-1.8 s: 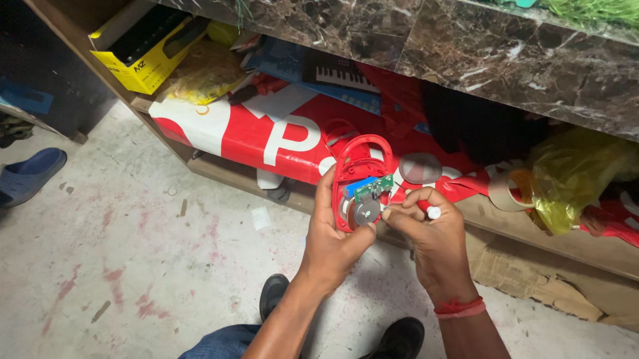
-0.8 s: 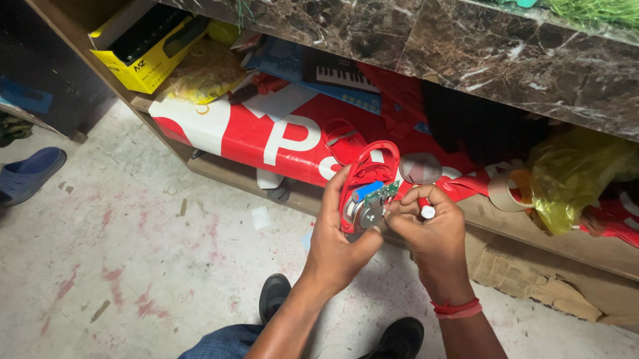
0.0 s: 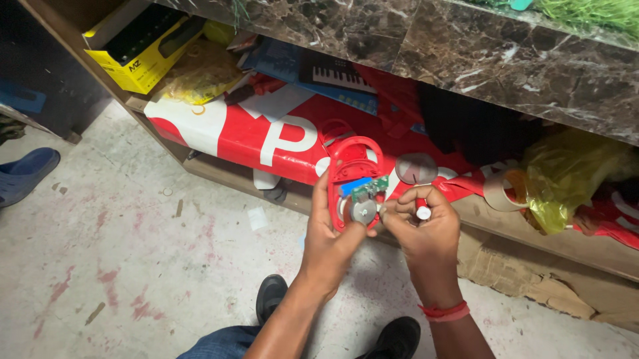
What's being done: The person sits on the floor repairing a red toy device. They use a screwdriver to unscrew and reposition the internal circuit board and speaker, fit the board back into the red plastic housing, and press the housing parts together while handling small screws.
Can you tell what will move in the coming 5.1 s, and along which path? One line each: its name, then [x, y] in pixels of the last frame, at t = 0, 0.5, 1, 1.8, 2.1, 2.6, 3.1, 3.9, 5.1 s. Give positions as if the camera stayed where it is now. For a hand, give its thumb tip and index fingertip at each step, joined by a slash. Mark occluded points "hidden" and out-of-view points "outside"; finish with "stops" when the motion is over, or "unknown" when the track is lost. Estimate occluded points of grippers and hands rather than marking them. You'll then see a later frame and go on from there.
red screwdriver with white cap: [421, 203] [431, 201] [429, 204] [435, 210] [436, 213] [407, 224] [407, 220] [407, 216] [403, 222]
left hand: [363, 223]/[340, 161] [343, 213]/[347, 177] [341, 206]/[336, 169] [352, 210]/[341, 175] [344, 206]/[337, 172] [343, 203]/[336, 174] [342, 208]/[332, 170] [341, 207]/[330, 170] [342, 203]/[336, 174]
right hand: [386, 211]/[400, 204] [393, 209]/[407, 200] [420, 205]/[422, 190] [432, 199]/[419, 189] [431, 201]/[422, 192] [383, 217]/[385, 203] [386, 215]/[385, 200] [388, 213]/[384, 201] [374, 216]/[376, 206]

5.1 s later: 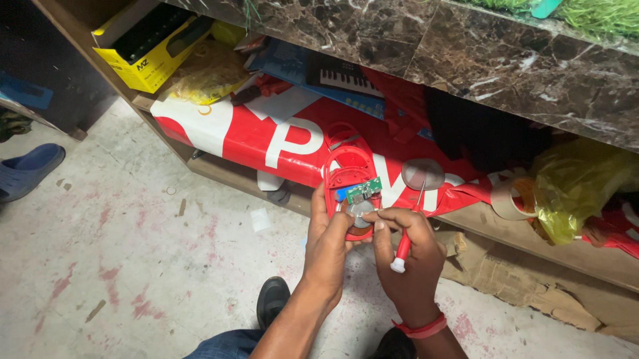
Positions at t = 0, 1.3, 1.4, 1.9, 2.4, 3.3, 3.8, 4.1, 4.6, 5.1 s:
right hand: [380, 222]/[382, 212] [386, 220]/[392, 211] [382, 223]/[389, 213] [370, 228]/[376, 217] [380, 227]/[381, 216] [389, 225]/[393, 208] [380, 234]/[380, 214] [381, 232]/[381, 213] [363, 228]/[379, 213] [372, 224]/[390, 209]

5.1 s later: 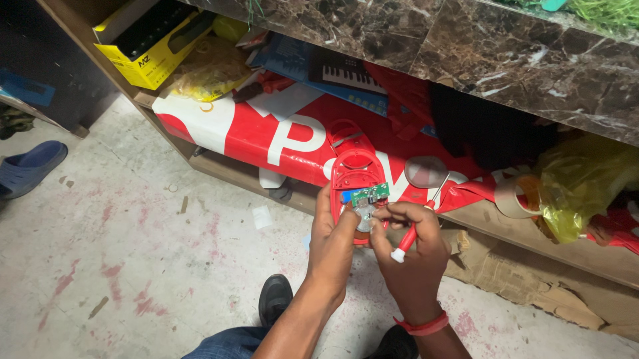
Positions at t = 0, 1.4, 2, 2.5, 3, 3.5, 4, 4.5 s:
red plastic device housing with circuit board and speaker: [357, 196] [359, 197] [355, 198] [359, 197] [358, 197] [343, 194] [345, 195] [349, 196]
red screwdriver with white cap: [416, 225] [420, 223] [419, 223] [421, 219] [425, 216] [415, 219] stops
left hand: [353, 213]/[347, 180] [353, 214]/[347, 181] [357, 214]/[346, 180] [352, 211]/[347, 180] [352, 211]/[345, 179] [336, 202]/[336, 183] [336, 204]/[335, 181] [344, 209]/[341, 182]
right hand: [375, 222]/[393, 206] [379, 217]/[397, 205] [378, 218]/[395, 205] [373, 219]/[399, 201] [381, 216]/[405, 199] [368, 226]/[391, 201] stops

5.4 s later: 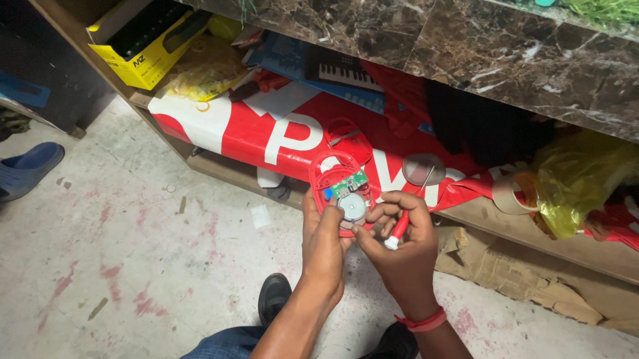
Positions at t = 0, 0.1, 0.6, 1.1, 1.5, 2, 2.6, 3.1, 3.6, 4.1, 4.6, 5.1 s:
red plastic device housing with circuit board and speaker: [342, 192] [344, 193] [351, 195] [357, 198] stops
red screwdriver with white cap: [407, 214] [408, 215] [410, 214] [415, 213] [426, 213] [419, 218] [418, 220] [407, 223] [421, 218] [422, 221] [424, 219] [419, 223]
left hand: [336, 207]/[332, 180] [338, 209]/[333, 180] [344, 214]/[335, 179] [350, 210]/[347, 181] [349, 212]/[345, 180] [347, 208]/[343, 178] [346, 208]/[343, 180] [348, 207]/[344, 179] [349, 210]/[345, 178] [348, 208]/[345, 179] [351, 213]/[346, 180] [359, 208]/[347, 178]
right hand: [357, 229]/[383, 197] [357, 230]/[383, 198] [361, 225]/[387, 197] [369, 218]/[394, 197] [385, 213]/[406, 196] [378, 217]/[397, 202] [381, 222]/[397, 204] [375, 222]/[383, 208] [393, 218]/[400, 202] [395, 220]/[400, 203] [393, 216]/[401, 203] [382, 219]/[397, 202]

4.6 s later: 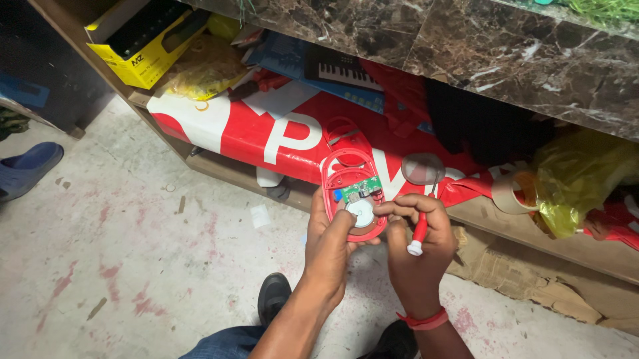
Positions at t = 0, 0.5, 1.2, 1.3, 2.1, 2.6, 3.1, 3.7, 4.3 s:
red screwdriver with white cap: [423, 218] [419, 222] [414, 223] [414, 223] [415, 221] [408, 221] [410, 223] [425, 222] [422, 228]
right hand: [393, 216]/[400, 202] [382, 218]/[396, 201] [382, 221]/[390, 205] [383, 221]/[391, 203] [386, 220]/[390, 203] [380, 221]/[385, 206] [381, 219]/[388, 204] [412, 209]/[407, 199] [398, 216]/[402, 216]

